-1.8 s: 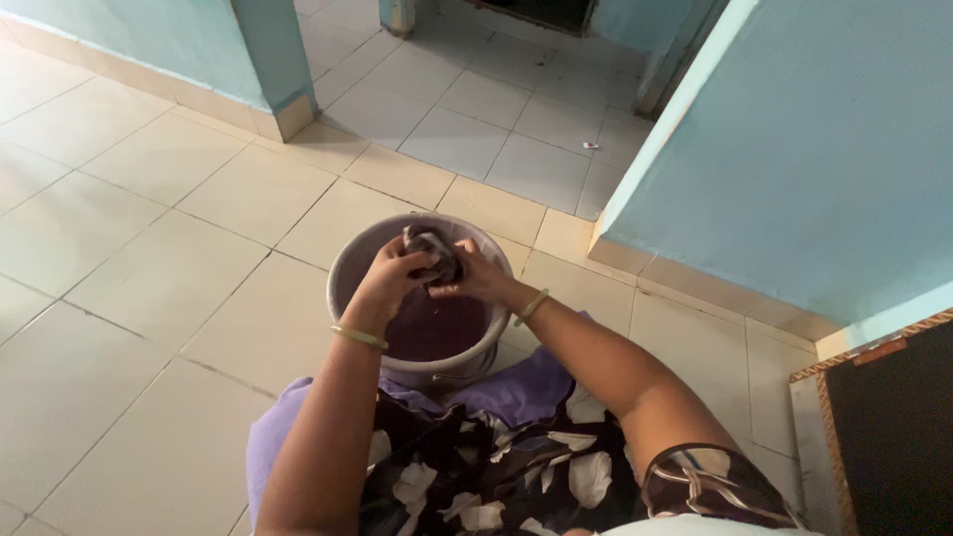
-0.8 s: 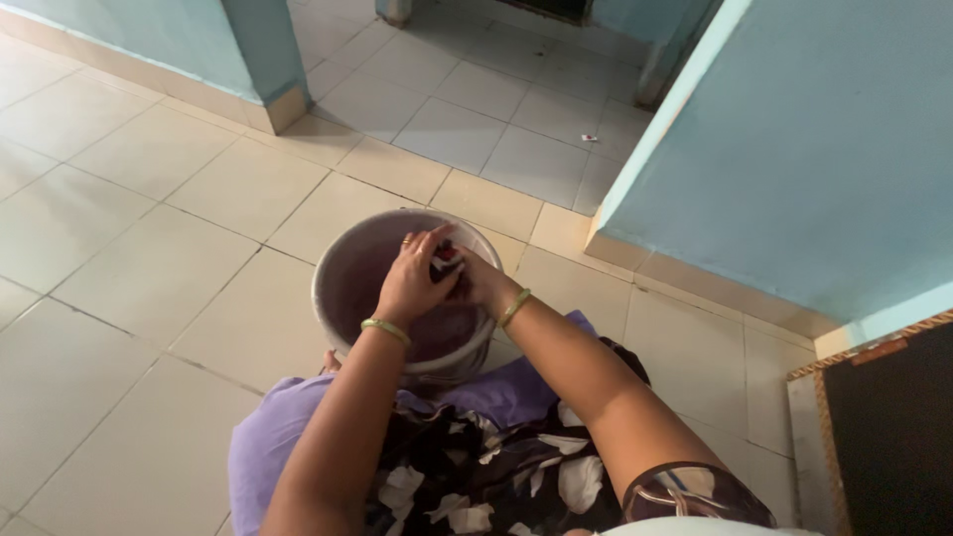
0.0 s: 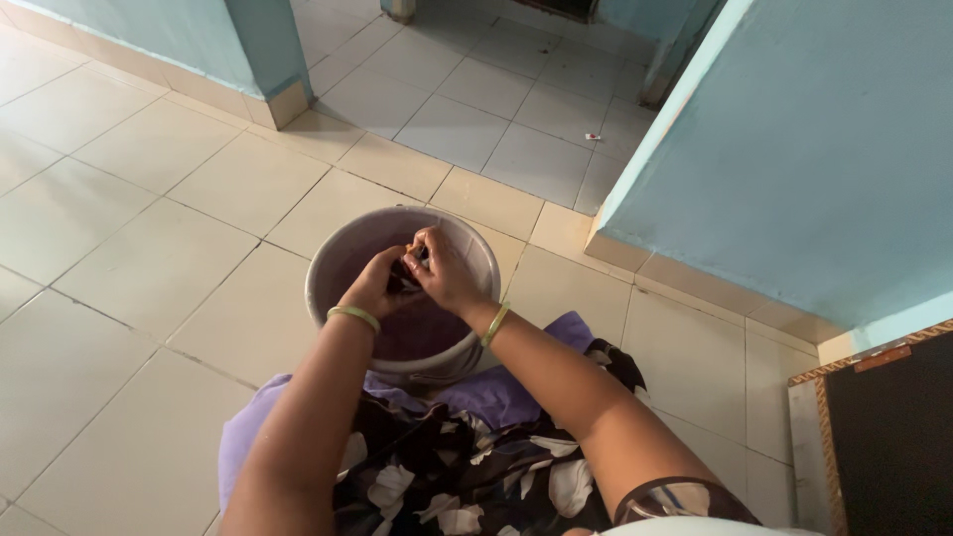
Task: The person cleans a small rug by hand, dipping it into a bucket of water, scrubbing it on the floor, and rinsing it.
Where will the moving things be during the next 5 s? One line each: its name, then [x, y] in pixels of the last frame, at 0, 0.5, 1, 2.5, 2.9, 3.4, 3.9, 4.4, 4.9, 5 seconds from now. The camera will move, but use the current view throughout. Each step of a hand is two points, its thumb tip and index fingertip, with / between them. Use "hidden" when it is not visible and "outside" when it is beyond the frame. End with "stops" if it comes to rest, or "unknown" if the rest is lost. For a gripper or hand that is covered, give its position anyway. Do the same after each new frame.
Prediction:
dark patterned small rug: [410, 271] [446, 273] [414, 270] [485, 220] [567, 248] [622, 294] [676, 359] stops
grey plastic bucket: [404, 298] [404, 298] [404, 298] [404, 298] [404, 298] [404, 298] [404, 298] [402, 287] [411, 270] [401, 272]
left hand: [404, 250]/[415, 256] [453, 279]/[448, 258] [395, 242]/[411, 257] [460, 215]/[454, 209] [478, 200]/[480, 196] [557, 217]/[558, 215] [604, 314]/[603, 281] [491, 315]/[486, 295] [488, 303]/[481, 276] [487, 304]/[481, 273]
right hand: [407, 258]/[420, 246] [436, 233]/[427, 251] [416, 256]/[426, 260] [529, 226]/[528, 209] [700, 237]/[700, 236] [805, 292]/[802, 288] [752, 499]/[764, 486] outside outside outside

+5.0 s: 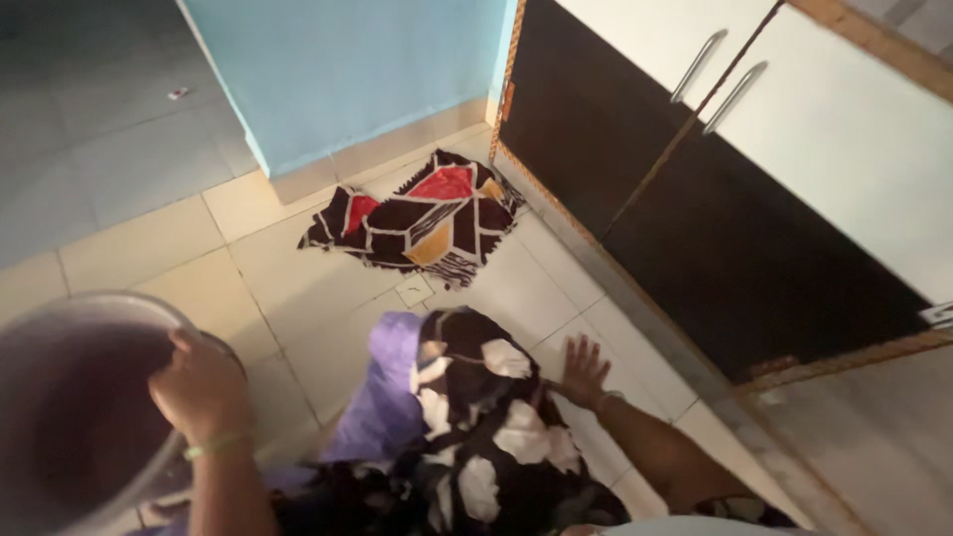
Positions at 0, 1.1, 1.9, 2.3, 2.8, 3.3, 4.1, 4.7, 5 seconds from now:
dark patterned small rug: [421, 222] [421, 222] [410, 233] [431, 263] [443, 291] [437, 259] [414, 219] [333, 244] [367, 229]
grey plastic bucket: [92, 414] [136, 414] stops
left hand: [208, 352]/[169, 335] [388, 331]/[368, 313] [393, 295]/[375, 288] [395, 302]/[381, 295] [400, 299]/[386, 295] [399, 309]/[381, 305] [399, 303]/[362, 281] [386, 304]/[344, 287] [392, 300]/[347, 284]
right hand: [534, 381]/[569, 333] [562, 321]/[568, 294] [441, 205]/[454, 180] [512, 274]/[535, 243] [508, 261]/[518, 242] [446, 199]/[464, 178] [370, 208]/[383, 190] [318, 235]/[317, 228] [382, 204]/[392, 186]

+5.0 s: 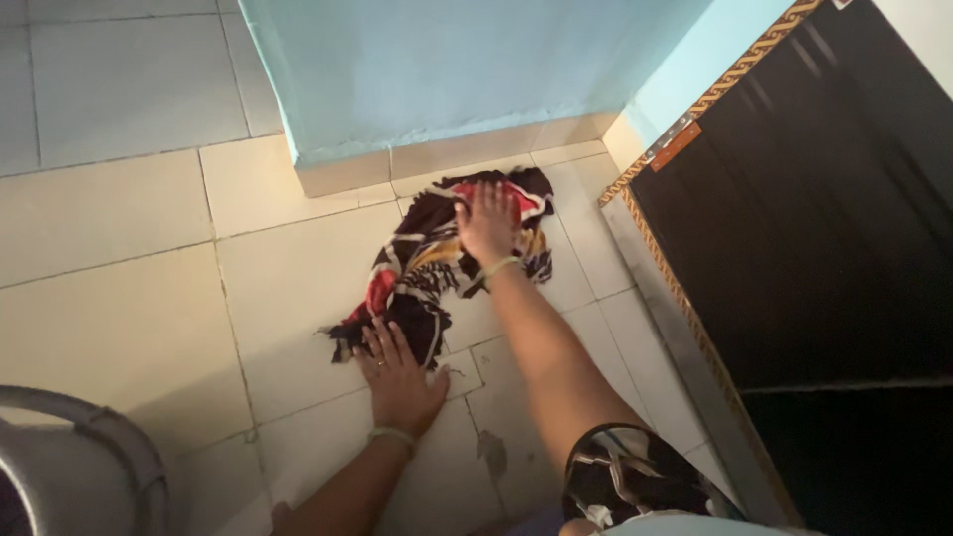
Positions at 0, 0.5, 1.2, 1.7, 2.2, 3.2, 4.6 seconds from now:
dark patterned small rug: [435, 256] [424, 268] [375, 275] [464, 276] [439, 250] [496, 329] [456, 292]
left hand: [445, 365]/[388, 326] [444, 370]/[387, 326] [439, 371]/[387, 332] [442, 370]/[403, 325] [444, 370]/[401, 329] [444, 367]/[409, 328] [440, 370]/[394, 333]
right hand: [454, 204]/[473, 180] [435, 213]/[449, 197] [369, 249]/[366, 206] [534, 221]/[575, 202] [365, 263]/[373, 223] [554, 346]/[591, 305] [487, 244]/[509, 199]

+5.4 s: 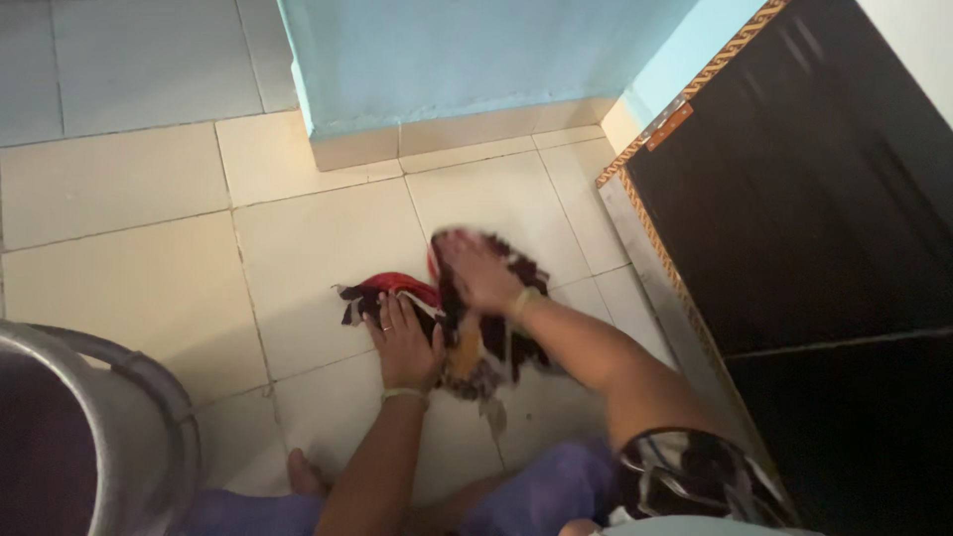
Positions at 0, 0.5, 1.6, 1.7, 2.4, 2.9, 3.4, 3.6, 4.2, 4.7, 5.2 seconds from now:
dark patterned small rug: [454, 310] [385, 246] [475, 361] [482, 379] [472, 322] [466, 322] [459, 263] [451, 221] [435, 244] [409, 328] [377, 273]
left hand: [439, 326]/[399, 296] [443, 329]/[402, 293] [433, 409]/[424, 394] [439, 423]/[426, 411] [407, 381]/[395, 376] [450, 351]/[411, 318] [434, 244]/[397, 200] [431, 202]/[396, 162] [427, 254]/[404, 216] [419, 347]/[376, 320] [410, 273]/[350, 264]
right hand: [456, 281]/[439, 246] [323, 269]/[283, 239] [537, 353]/[548, 342] [532, 340]/[540, 337] [603, 275]/[607, 266] [525, 284]/[545, 247] [496, 239]/[531, 206] [487, 197]/[519, 168] [446, 253]/[463, 204] [418, 336]/[405, 302] [381, 273]/[353, 232]

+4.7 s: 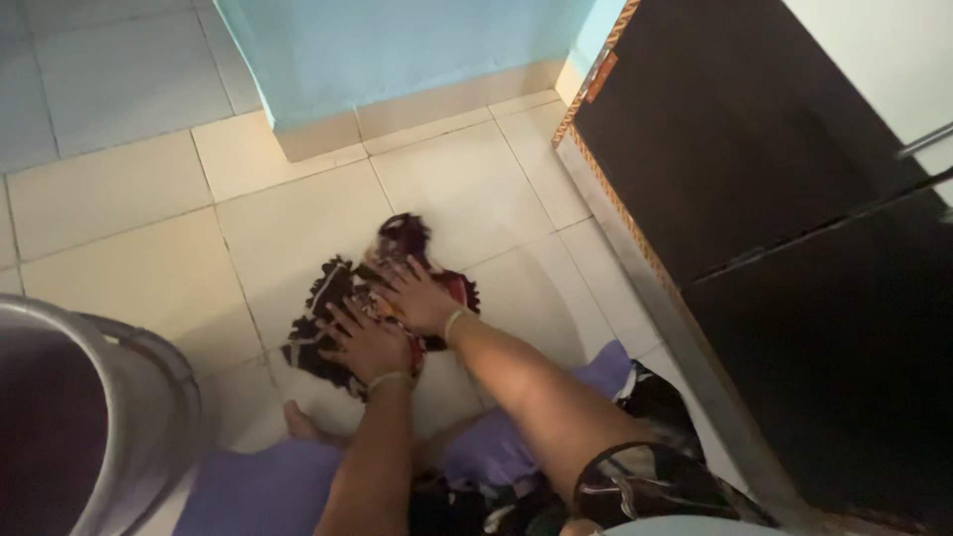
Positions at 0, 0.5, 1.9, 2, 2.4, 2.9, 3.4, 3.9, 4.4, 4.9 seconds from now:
dark patterned small rug: [378, 304] [345, 256] [388, 299] [386, 290] [354, 232] [419, 219] [484, 317] [490, 299] [402, 270] [482, 270]
left hand: [388, 320]/[345, 299] [375, 253]/[318, 250] [408, 318]/[367, 293] [405, 306]/[363, 283] [375, 241]/[334, 222] [393, 245]/[358, 212] [470, 347]/[449, 295] [480, 327]/[457, 286] [465, 319]/[432, 292] [464, 310]/[437, 282]
right hand: [388, 311]/[373, 281] [350, 257]/[319, 221] [395, 303]/[383, 263] [389, 293]/[372, 257] [350, 222]/[341, 189] [467, 200]/[500, 168] [583, 333]/[594, 281] [536, 256]/[562, 223] [386, 271]/[365, 219] [531, 235]/[568, 193]

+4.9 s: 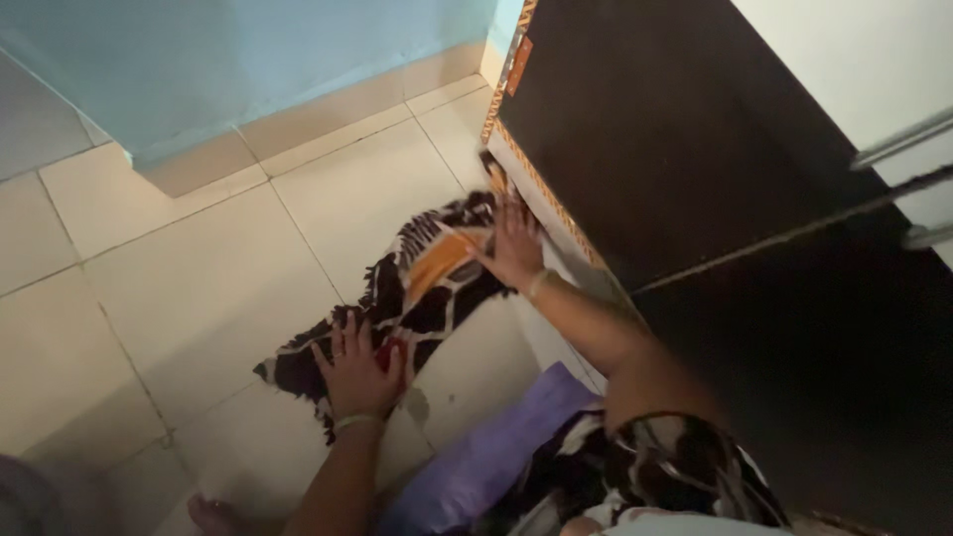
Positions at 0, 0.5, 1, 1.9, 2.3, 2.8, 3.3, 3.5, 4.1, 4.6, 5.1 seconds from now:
dark patterned small rug: [412, 298] [415, 309] [412, 307] [451, 352] [440, 332] [438, 334] [416, 295] [428, 297] [444, 339] [397, 312] [452, 295]
left hand: [396, 349]/[362, 320] [393, 353]/[357, 322] [395, 351]/[360, 321] [408, 354]/[386, 317] [409, 354]/[384, 319] [407, 355]/[382, 320] [406, 346]/[359, 311] [403, 343]/[364, 311] [412, 352]/[385, 315] [411, 349]/[377, 313] [424, 267]/[388, 230]
right hand: [465, 250]/[500, 196] [528, 235]/[526, 234] [461, 273]/[466, 236] [553, 347]/[588, 309] [512, 270]/[550, 241] [472, 292]/[496, 256] [420, 231]/[435, 178] [487, 239]/[515, 196] [512, 300]/[548, 256] [388, 279]/[355, 238] [520, 292]/[548, 253]

